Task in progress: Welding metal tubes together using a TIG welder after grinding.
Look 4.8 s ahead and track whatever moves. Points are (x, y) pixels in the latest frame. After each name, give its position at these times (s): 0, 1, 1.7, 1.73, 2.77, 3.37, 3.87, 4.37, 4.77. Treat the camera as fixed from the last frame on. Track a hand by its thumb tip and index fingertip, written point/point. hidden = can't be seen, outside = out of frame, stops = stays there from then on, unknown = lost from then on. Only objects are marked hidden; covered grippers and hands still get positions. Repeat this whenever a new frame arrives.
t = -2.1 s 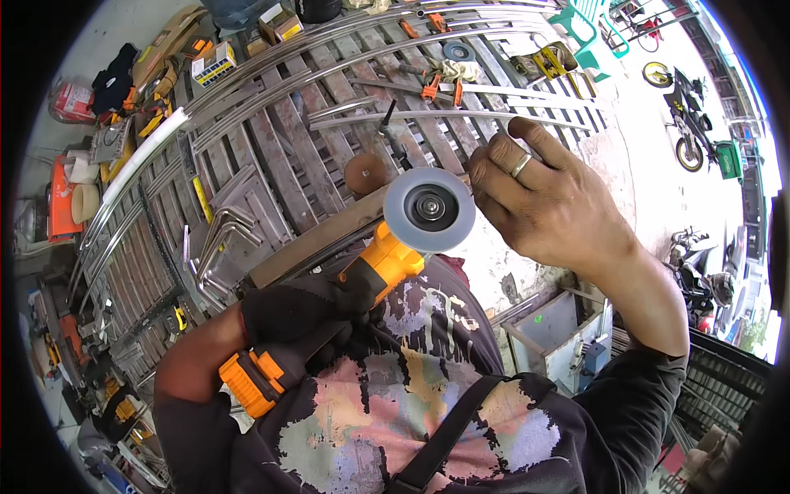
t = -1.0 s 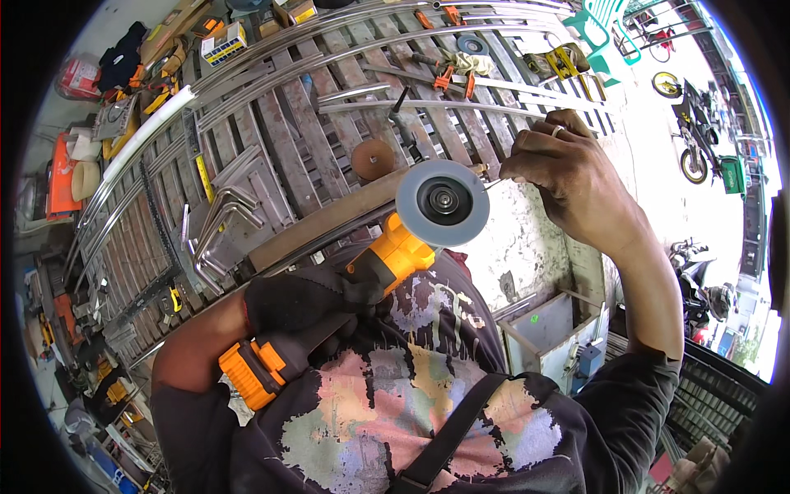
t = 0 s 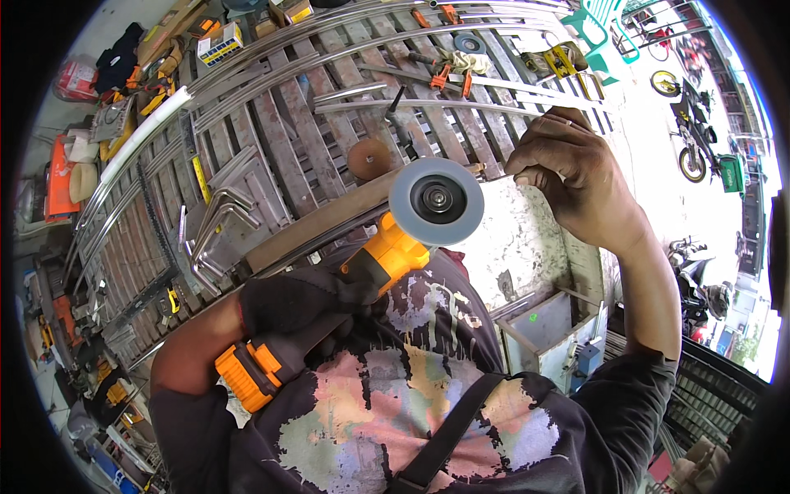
orange and black cordless angle grinder: (360, 275) (302, 228) (258, 212) (259, 210) (148, 239) (135, 259) (128, 254) stops
thin tungsten electrode: (497, 178) hidden hidden hidden hidden hidden (428, 173) (426, 186) (396, 180)
left hand: (370, 294)/(363, 315) (294, 194)/(342, 223) (209, 171)/(290, 164) (206, 170)/(287, 162) (141, 230)/(143, 235) (130, 239)/(138, 246) (252, 204)/(246, 180) (401, 182)/(402, 170) (318, 181)/(315, 176)
right hand: (529, 176)/(524, 168) (455, 212)/(450, 206) (337, 181)/(334, 182) (339, 177)/(339, 178) (570, 212)/(564, 210) (484, 192)/(497, 173) (422, 175)/(444, 154) (433, 189)/(448, 162) (409, 159)/(428, 146)

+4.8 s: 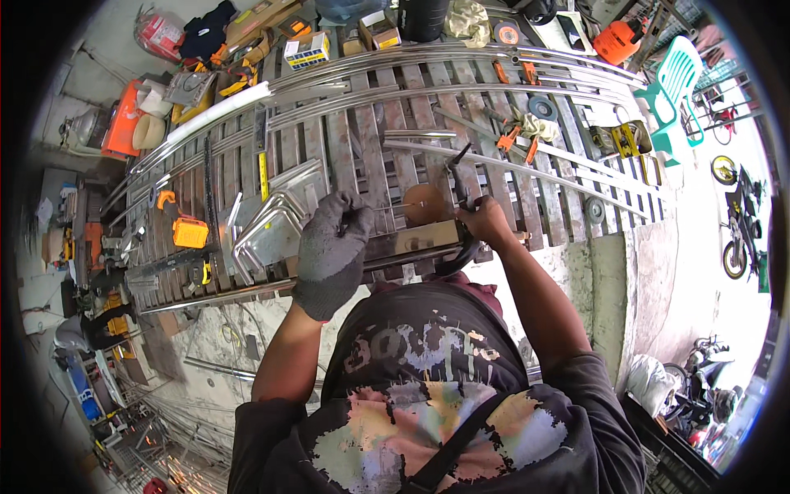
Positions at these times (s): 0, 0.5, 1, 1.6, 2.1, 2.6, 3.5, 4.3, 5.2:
thin tungsten electrode: (431, 233) (393, 218) (349, 202) (343, 193) (342, 173) hidden hidden hidden hidden
TIG welding torch with pink nozzle: (463, 195) (526, 189) (483, 199) (468, 203) (467, 194) (439, 147) (490, 119) (500, 133) (502, 130)
left hand: (364, 214)/(363, 208) (331, 232)/(327, 217) (320, 224)/(315, 208) (316, 215)/(312, 194) (307, 193)/(306, 178) (282, 98)/(270, 76) (415, 70)/outside (461, 113)/(402, 4) (459, 111)/(407, 7)
right hand: (458, 209)/(478, 200) (527, 211)/(513, 210) (506, 246)/(496, 255) (492, 254)/(478, 259) (484, 247)/(477, 245) (442, 228)/(420, 197) (458, 209)/(467, 158) (606, 178)/(645, 174) (627, 178)/(624, 166)

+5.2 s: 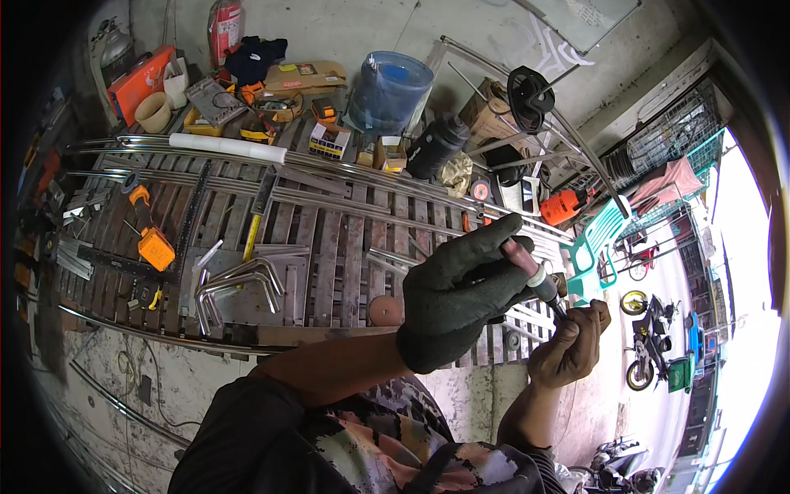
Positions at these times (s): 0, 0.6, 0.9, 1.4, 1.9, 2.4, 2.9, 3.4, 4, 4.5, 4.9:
TIG welding torch with pink nozzle: (528, 291) (528, 293) (531, 295) (531, 294) (530, 297) (500, 329) (465, 337) (452, 334) (481, 366) (431, 423) (394, 418)
U-shaped stainless steel tube: (231, 272) (231, 272) (231, 272) (231, 272) (231, 272) (231, 272) (231, 272) (231, 272) (223, 268) (321, 314) (330, 328)
left hand: (517, 280)/(515, 220) (517, 283)/(515, 219) (518, 284)/(518, 221) (516, 287)/(518, 223) (516, 287)/(511, 216) (478, 355)/(483, 330) (449, 369)/(442, 353) (311, 312)/(309, 289) (217, 276)/(216, 257) (327, 316)/(325, 310) (332, 334)/(329, 321)
right hand: (569, 316)/(565, 310) (564, 311)/(568, 305) (561, 310)/(568, 302) (559, 304)/(565, 297) (559, 305)/(566, 290) (556, 325)/(554, 314) (544, 350)/(571, 311) (434, 385)/(438, 376) (450, 403)/(464, 400) (392, 447)/(438, 450) (358, 440)/(402, 439)

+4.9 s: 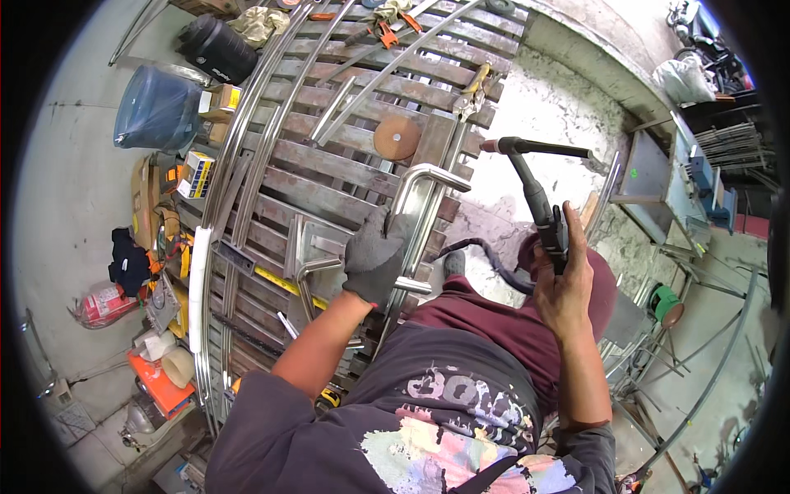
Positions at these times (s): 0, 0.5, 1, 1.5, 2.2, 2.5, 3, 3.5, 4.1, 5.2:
TIG welding torch with pink nozzle: (535, 195) (513, 173) (497, 193) (495, 211) (484, 208) (483, 206) (481, 206) (486, 207) (477, 210) (480, 212)
U-shaped stainless steel tube: (390, 220) (387, 218) (384, 227) (376, 238) (382, 238) (382, 238) stops
left hand: (401, 216)/(388, 212) (385, 221)/(381, 222) (391, 234)/(379, 223) (382, 248)/(373, 233) (388, 244)/(380, 231) (388, 249)/(381, 232) (390, 248)/(377, 234) (392, 246)/(371, 231) (388, 247)/(375, 234) (393, 250)/(390, 231)
right hand: (541, 253)/(567, 204) (524, 209)/(543, 169) (515, 232)/(535, 185) (515, 248)/(524, 208) (502, 239)/(512, 198) (503, 238)/(509, 200) (501, 236)/(505, 200) (504, 240)/(511, 203) (496, 245)/(503, 208) (498, 245)/(506, 208)

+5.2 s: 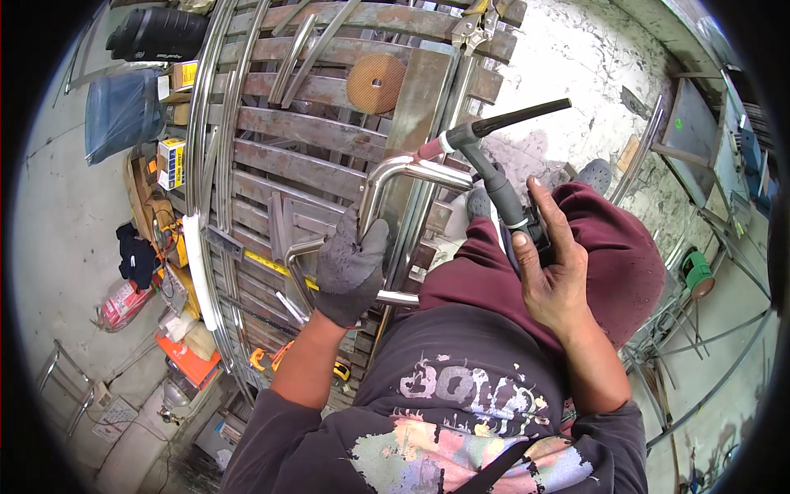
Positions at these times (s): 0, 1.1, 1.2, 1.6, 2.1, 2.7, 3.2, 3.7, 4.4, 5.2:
TIG welding torch with pink nozzle: (497, 186) (494, 190) (494, 190) (494, 190) (494, 191) (499, 191) (493, 194) (493, 194) (553, 177) (674, 191)
U-shaped stainless steel tube: (365, 220) (366, 220) (366, 220) (366, 220) (366, 220) (367, 219) (367, 219) (366, 220) (367, 219) (345, 277)
left hand: (386, 232)/(381, 208) (378, 235)/(382, 218) (377, 235)/(381, 220) (379, 234)/(380, 215) (382, 226)/(372, 211) (384, 232)/(377, 205) (386, 234)/(382, 216) (379, 231)/(373, 214) (381, 230)/(370, 209) (367, 286)/(350, 253)
right hand: (519, 235)/(534, 182) (516, 239)/(531, 187) (515, 238)/(532, 186) (513, 240)/(524, 192) (514, 239)/(530, 190) (519, 237)/(539, 187) (514, 242)/(528, 195) (511, 245)/(532, 194) (559, 230)/(607, 187) (662, 221)/(676, 208)

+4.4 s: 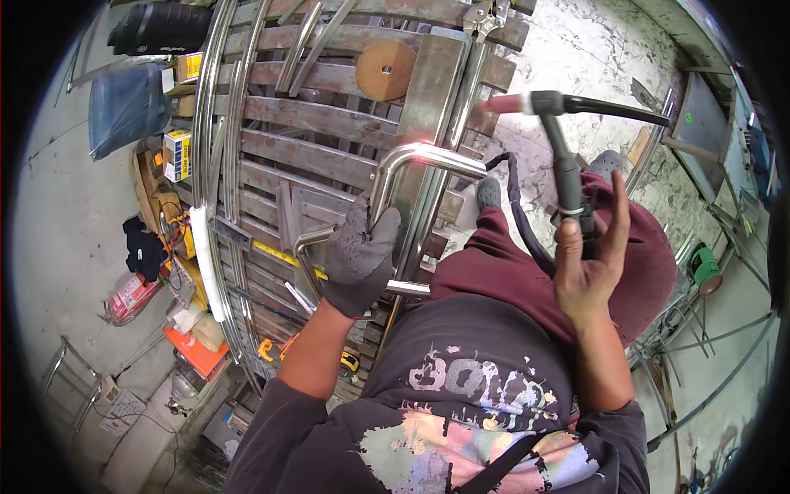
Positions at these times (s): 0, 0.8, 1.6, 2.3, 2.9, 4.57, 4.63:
TIG welding torch with pink nozzle: (565, 167) (685, 184) (674, 160) (679, 164) (644, 200) (490, 206) (491, 205)
U-shaped stainless steel tube: (377, 209) (355, 267) (350, 292) (360, 263) (400, 207) (395, 221) (395, 221)
left hand: (391, 219)/(380, 198) (377, 276)/(360, 242) (387, 310)/(363, 282) (370, 274)/(363, 248) (435, 204)/(399, 200) (416, 213)/(406, 198) (416, 214)/(405, 199)
right hand: (571, 220)/(619, 178) (673, 214)/(686, 201) (665, 188)/(676, 175) (667, 189)/(682, 177) (635, 241)/(669, 217) (504, 252)/(516, 211) (504, 250)/(516, 210)

